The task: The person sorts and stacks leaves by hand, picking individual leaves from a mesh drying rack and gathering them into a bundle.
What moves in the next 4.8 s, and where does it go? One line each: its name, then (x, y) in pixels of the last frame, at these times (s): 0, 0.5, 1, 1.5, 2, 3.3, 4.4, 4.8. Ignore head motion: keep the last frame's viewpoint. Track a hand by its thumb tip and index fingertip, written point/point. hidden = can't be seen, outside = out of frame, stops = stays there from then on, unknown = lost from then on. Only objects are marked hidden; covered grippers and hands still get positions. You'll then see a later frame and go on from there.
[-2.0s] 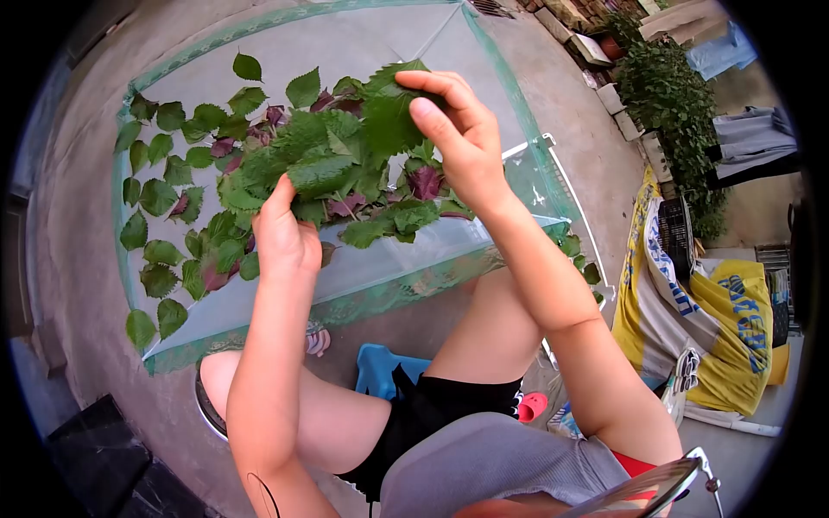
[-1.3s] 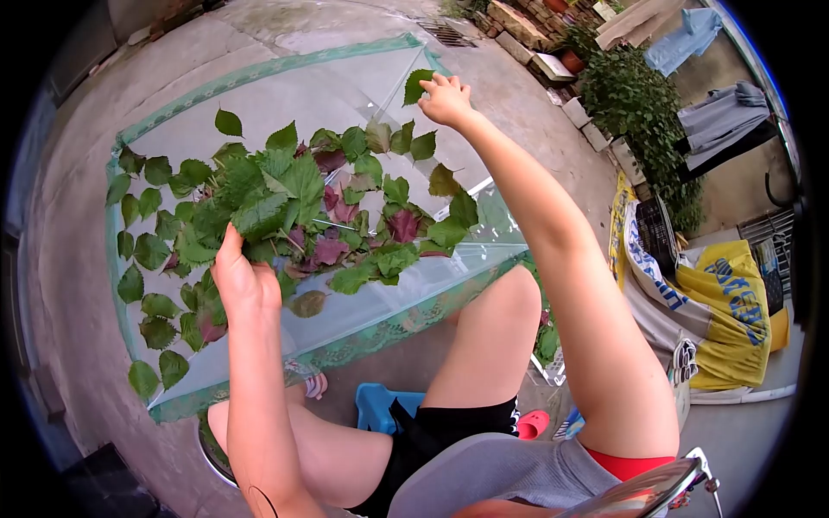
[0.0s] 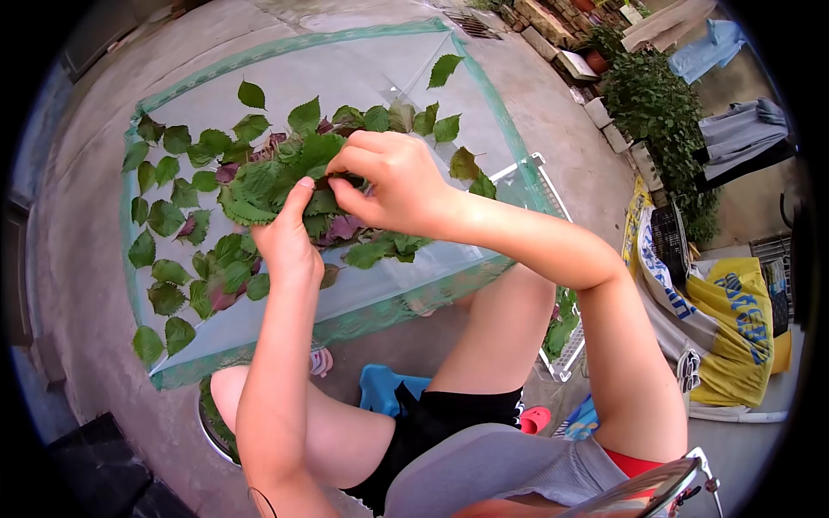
stacked bundle of perilla leaves: (275, 181) (292, 178) (291, 179) (288, 177) (288, 177) (277, 171) stops
small dark green leaf: (332, 184) (458, 90) (476, 105) (469, 102) (442, 119) (463, 121) (483, 125) (491, 120)
left hand: (305, 180)/(281, 163) (303, 175)/(280, 162) (299, 174)/(279, 162) (298, 173)/(275, 161) (298, 173)/(275, 160) (284, 172)/(269, 161) stops
right hand: (339, 183)/(342, 172) (468, 88)/(462, 80) (484, 116)/(483, 113) (480, 113)/(475, 110) (467, 117)/(462, 108) (462, 106)/(462, 108) (480, 115)/(484, 109) (496, 106)/(495, 108)

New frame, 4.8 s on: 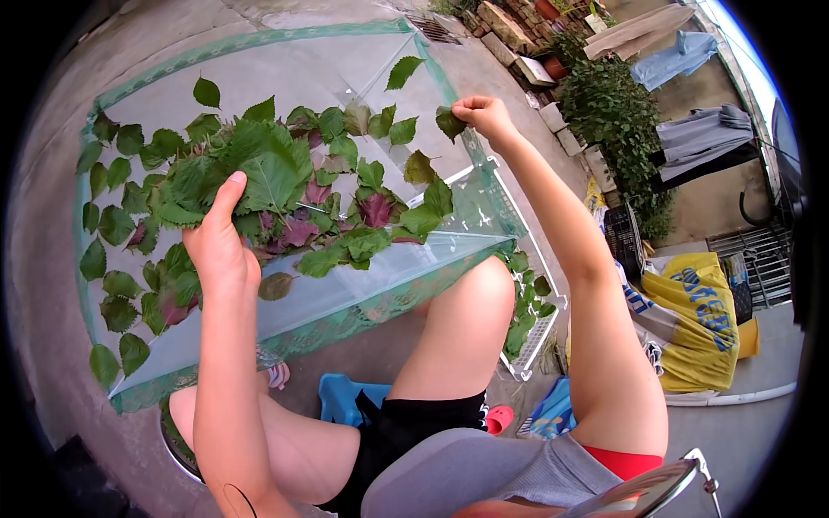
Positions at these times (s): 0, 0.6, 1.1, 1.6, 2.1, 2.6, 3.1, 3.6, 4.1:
broad green leaf: hidden hidden hidden hidden hidden hidden (346, 136) (344, 141) (349, 154)
right hand: (455, 109)/(454, 111) (461, 120)/(462, 123) (464, 117)/(461, 113) (458, 128)/(463, 126) (401, 149)/(402, 146) (355, 151)/(351, 145) (349, 147)/(343, 144) (357, 133)/(359, 123) (361, 148)/(349, 124)

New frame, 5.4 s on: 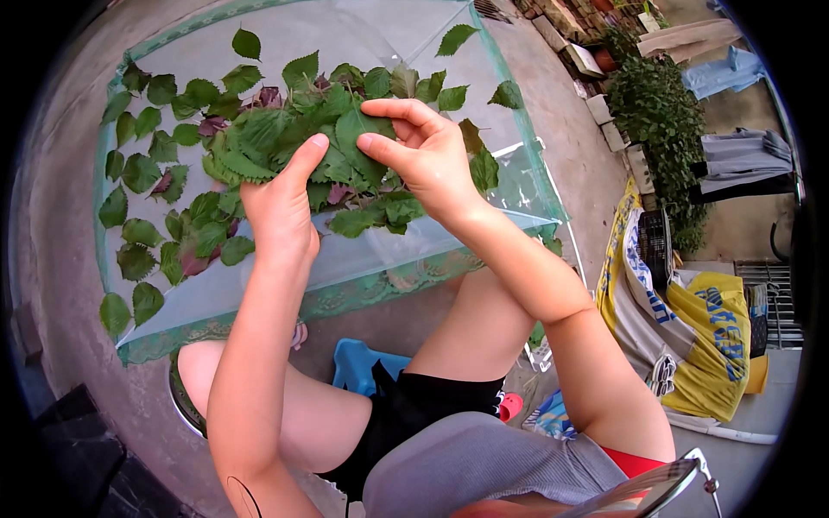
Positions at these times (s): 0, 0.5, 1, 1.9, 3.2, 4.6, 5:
stacked bundle of perilla leaves: (288, 140) (272, 130) (232, 119) stops
broad green leaf: (363, 137) (315, 123) (277, 108) (272, 105) stops
small green leaf: hidden hidden hidden (384, 118) (362, 114) (350, 137) (350, 142)
left hand: (320, 137)/(291, 115) (301, 124)/(265, 105) (252, 110)/(231, 102) (247, 107)/(232, 101) stops
right hand: (362, 141)/(363, 108) (397, 93)/(402, 77) (388, 125)/(386, 117) (397, 105)/(389, 98) (370, 120)/(364, 109) (368, 137)/(357, 125) (377, 140)/(357, 133)

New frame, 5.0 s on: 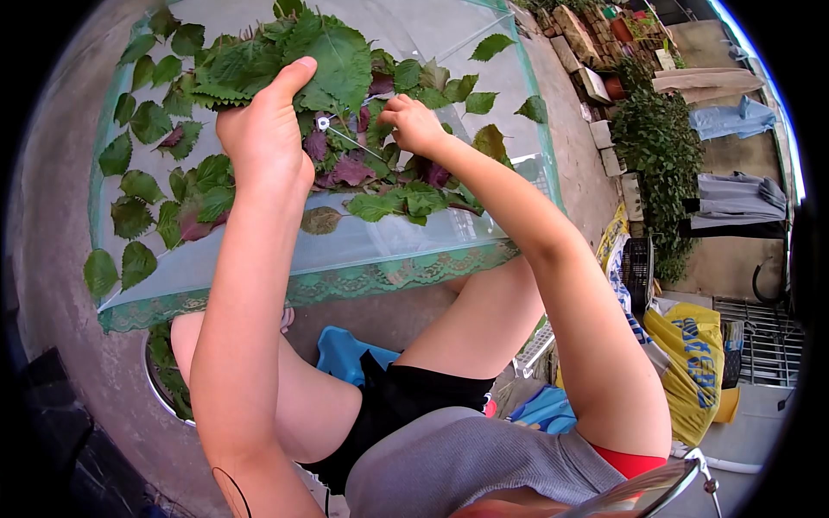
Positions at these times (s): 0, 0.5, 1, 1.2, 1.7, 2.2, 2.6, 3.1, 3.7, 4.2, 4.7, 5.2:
stacked bundle of perilla leaves: (284, 67) (283, 67) (283, 66) (285, 66) (286, 66) (284, 67) (283, 66) (310, 79) (371, 122) (405, 137) (415, 139) (400, 129)
broad green leaf: (337, 65) (337, 65) (338, 66) (339, 67) (339, 65) (339, 66) (338, 64) (359, 89) hidden hidden hidden hidden
large serrated green leaf: hidden hidden hidden hidden (380, 156) (386, 143) (380, 123) (439, 104) (444, 123) hidden hidden hidden
left hand: (310, 60)/(295, 54) (312, 59)/(295, 54) (311, 61)/(296, 54) (312, 62)/(296, 55) (313, 59)/(292, 52) (314, 61)/(297, 55) (312, 60)/(295, 55) (338, 85)/(312, 63) (412, 142)/(372, 96) (427, 169)/(390, 111) (428, 157)/(393, 106) (386, 122)/(364, 102)
right hand: (400, 130)/(382, 120) (403, 142)/(395, 141) (406, 156)/(398, 157) (392, 152)/(380, 148) (380, 149)/(374, 143) (399, 137)/(399, 134) (396, 122)/(405, 118) (468, 114)/(463, 77) (438, 139)/(449, 98) (461, 162)/(442, 120) (467, 149)/(457, 115) (462, 143)/(442, 108)

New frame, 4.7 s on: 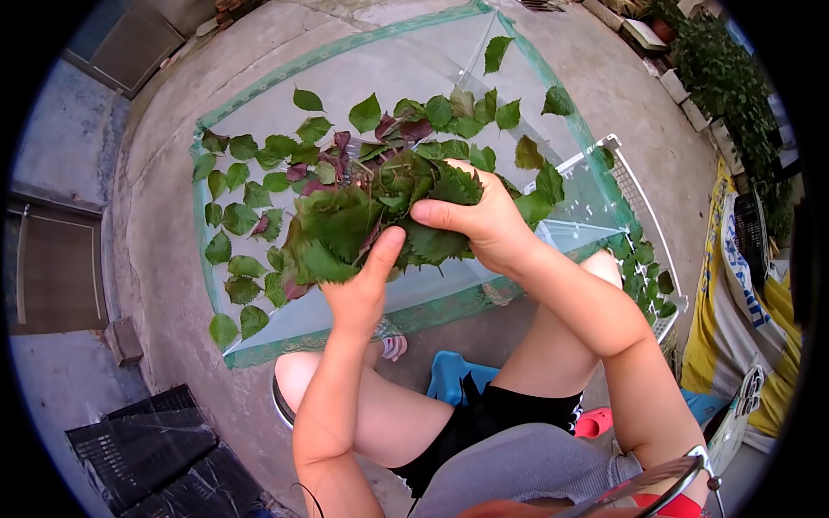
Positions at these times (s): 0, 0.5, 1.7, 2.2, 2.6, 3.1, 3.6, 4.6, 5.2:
stacked bundle of perilla leaves: (376, 220) (368, 214) (375, 218) (312, 218) (295, 234) (371, 237) (374, 226) (387, 229) (388, 242)
stack of large green leaves: hidden hidden hidden (421, 197) (422, 192) (424, 170) (421, 176) (411, 164) (404, 166)
left hand: (390, 231)/(359, 197) (353, 215)/(340, 201) (358, 226)/(343, 206) (304, 216)/(296, 192) (270, 259)/(277, 210) (373, 239)/(354, 198) (374, 221)/(362, 200) (401, 217)/(351, 206) (411, 234)/(370, 249)
right hand: (417, 213)/(410, 182) (419, 205)/(405, 176) (430, 206)/(407, 173) (433, 187)/(407, 163) (430, 186)/(420, 160) (443, 162)/(436, 144) (426, 193)/(423, 154) (437, 195)/(403, 178) (459, 157)/(398, 163)

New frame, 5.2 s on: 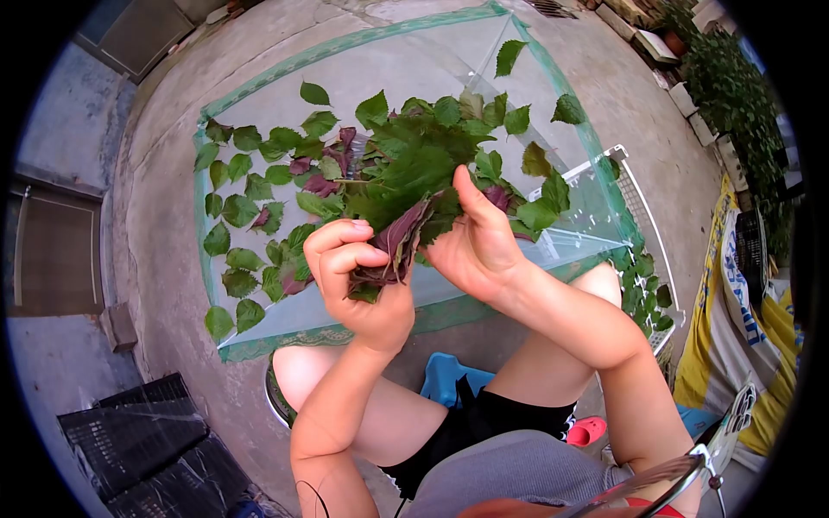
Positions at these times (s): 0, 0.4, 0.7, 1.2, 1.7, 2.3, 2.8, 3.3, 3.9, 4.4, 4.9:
stacked bundle of perilla leaves: (391, 246) (411, 266) (408, 262) (411, 261) (395, 231) (383, 272) (313, 253) (370, 244) (351, 255) (436, 297) (440, 290)
stack of large green leaves: (412, 168) (410, 179) (401, 189) (400, 180) (405, 164) (418, 171) (429, 168) (419, 177) (436, 198) (467, 276) (473, 269)
left hand: (415, 239)/(373, 253) (431, 268)/(396, 261) (398, 266)/(416, 241) (403, 260)/(416, 243) (379, 216)/(356, 186) (377, 278)/(354, 245) (290, 248)/(304, 206) (375, 240)/(363, 224) (352, 256)/(325, 199) (411, 307)/(444, 288) (414, 299)/(445, 279)
right hand: (468, 162)/(406, 165) (463, 159)/(408, 167) (439, 179)/(410, 167) (443, 171)/(410, 169) (448, 179)/(415, 163) (468, 157)/(419, 149) (477, 148)/(422, 141) (462, 156)/(409, 158) (451, 160)/(429, 158) (431, 263)/(444, 253) (431, 232)/(437, 251)

